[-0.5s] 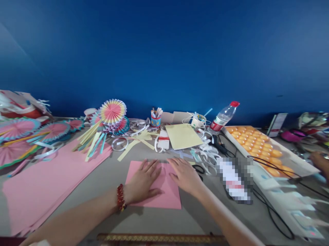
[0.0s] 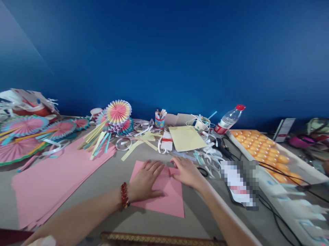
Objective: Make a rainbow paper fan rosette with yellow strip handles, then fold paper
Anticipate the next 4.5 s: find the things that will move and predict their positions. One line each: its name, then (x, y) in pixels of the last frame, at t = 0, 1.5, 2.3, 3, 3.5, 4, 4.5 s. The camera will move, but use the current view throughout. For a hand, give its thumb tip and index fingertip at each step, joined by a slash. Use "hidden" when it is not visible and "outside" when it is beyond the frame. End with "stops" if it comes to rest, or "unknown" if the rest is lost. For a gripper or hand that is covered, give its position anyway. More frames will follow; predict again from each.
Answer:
pink paper sheet: (157, 187) (160, 171) (159, 169) (158, 169) (159, 172) (159, 174) (157, 175)
left hand: (167, 197)/(166, 166) (142, 157)/(144, 159) (139, 159)/(141, 158) (137, 160)/(138, 162) (138, 160)/(136, 166) (138, 159)/(136, 167) (137, 164)/(131, 169)
right hand: (176, 172)/(172, 165) (179, 160)/(181, 162) (181, 158)/(184, 165) (181, 157)/(183, 164) (181, 157)/(182, 163) (180, 156)/(183, 164) (176, 160)/(174, 163)

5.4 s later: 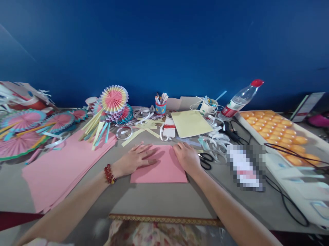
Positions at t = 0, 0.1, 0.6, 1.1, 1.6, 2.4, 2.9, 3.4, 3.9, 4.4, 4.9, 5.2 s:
left hand: (143, 160)/(159, 160) (145, 161)/(159, 162) (154, 161)/(157, 163) (155, 179)/(157, 162) (154, 184)/(157, 162) (159, 166)/(165, 161) (163, 173)/(172, 175) (167, 180)/(181, 183) (172, 182)/(186, 182) (174, 183)/(187, 182) stops

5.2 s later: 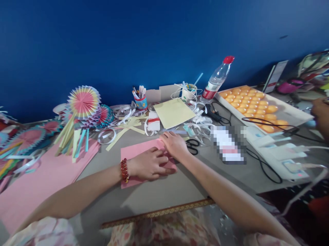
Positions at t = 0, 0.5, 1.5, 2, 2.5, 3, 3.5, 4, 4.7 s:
pink paper sheet: (149, 155) (149, 155) (148, 156) (148, 160) (147, 161) (146, 162) (150, 160) (145, 162) (145, 162)
slim utility knife: hidden (196, 165) (196, 165) (196, 165) (196, 165) (196, 165) (188, 157) (185, 159) (179, 157)
left hand: (165, 175)/(177, 171) (161, 177)/(174, 171) (157, 190)/(165, 176) (142, 199)/(152, 180) (120, 206)/(131, 187) (113, 190)/(121, 182) (151, 177)/(154, 157) (152, 164)/(148, 144) (151, 162)/(149, 149)
right hand: (162, 140)/(162, 139) (163, 141)/(161, 139) (158, 147)/(155, 143) (160, 147)/(155, 143) (161, 146)/(155, 143) (169, 137)/(162, 135) (194, 159)/(191, 157) (193, 162)/(189, 156) (189, 159)/(184, 155)

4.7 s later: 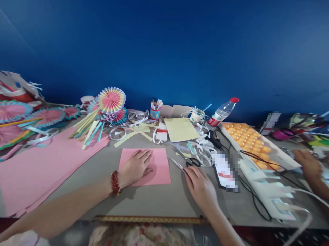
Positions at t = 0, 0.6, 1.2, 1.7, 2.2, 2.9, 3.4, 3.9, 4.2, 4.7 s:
slim utility knife: (181, 168) (181, 171) (179, 169) (178, 175) (178, 176) (178, 181) (178, 181) (175, 181) (175, 182) (173, 184)
left hand: (153, 167)/(153, 155) (152, 167)/(153, 157) (155, 173)/(160, 154) (151, 163)/(149, 143) (156, 181)/(167, 171) (156, 184)/(168, 177) stops
right hand: (188, 174)/(184, 169) (189, 177)/(183, 172) (188, 175)/(182, 170) (188, 180)/(178, 175) (190, 183)/(181, 178) (190, 187)/(181, 183) (191, 189)/(181, 184) (189, 189)/(178, 184) (188, 190)/(178, 185) (186, 192)/(175, 186)

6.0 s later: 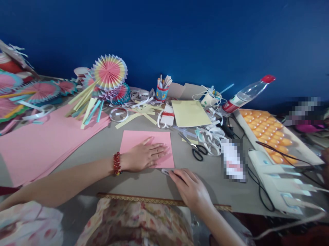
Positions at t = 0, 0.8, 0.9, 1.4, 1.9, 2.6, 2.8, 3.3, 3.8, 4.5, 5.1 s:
slim utility knife: (167, 172) (162, 171) (161, 171) (157, 171) (157, 172) (153, 171) (150, 171) (143, 171) (137, 172) (130, 171) (139, 170)
left hand: (158, 163)/(170, 154) (159, 163)/(170, 153) (159, 164)/(170, 153) (158, 162)/(169, 151) (147, 151)/(159, 142) unknown
right hand: (179, 180)/(169, 173) (174, 178)/(164, 173) (174, 178)/(164, 173) (169, 178)/(161, 174) (172, 180)/(160, 173) (167, 180)/(156, 173) (164, 180)/(153, 173) (156, 179)/(146, 173) (148, 179)/(140, 174) (139, 180)/(133, 173) (154, 179)/(147, 173)

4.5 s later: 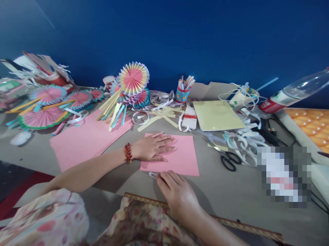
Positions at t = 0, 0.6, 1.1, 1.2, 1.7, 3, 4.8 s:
pink paper sheet: (170, 155) (170, 156) (170, 156) (170, 156) (171, 155) (171, 155) (180, 165)
slim utility knife: (153, 175) (163, 176) (223, 170) (228, 169) (239, 154) hidden hidden
right hand: (163, 186)/(157, 177) (180, 187)/(171, 179) (235, 182)/(227, 171) (238, 180)/(230, 169) (248, 161)/(239, 154) (199, 144)/(200, 148) (210, 155)/(204, 160)

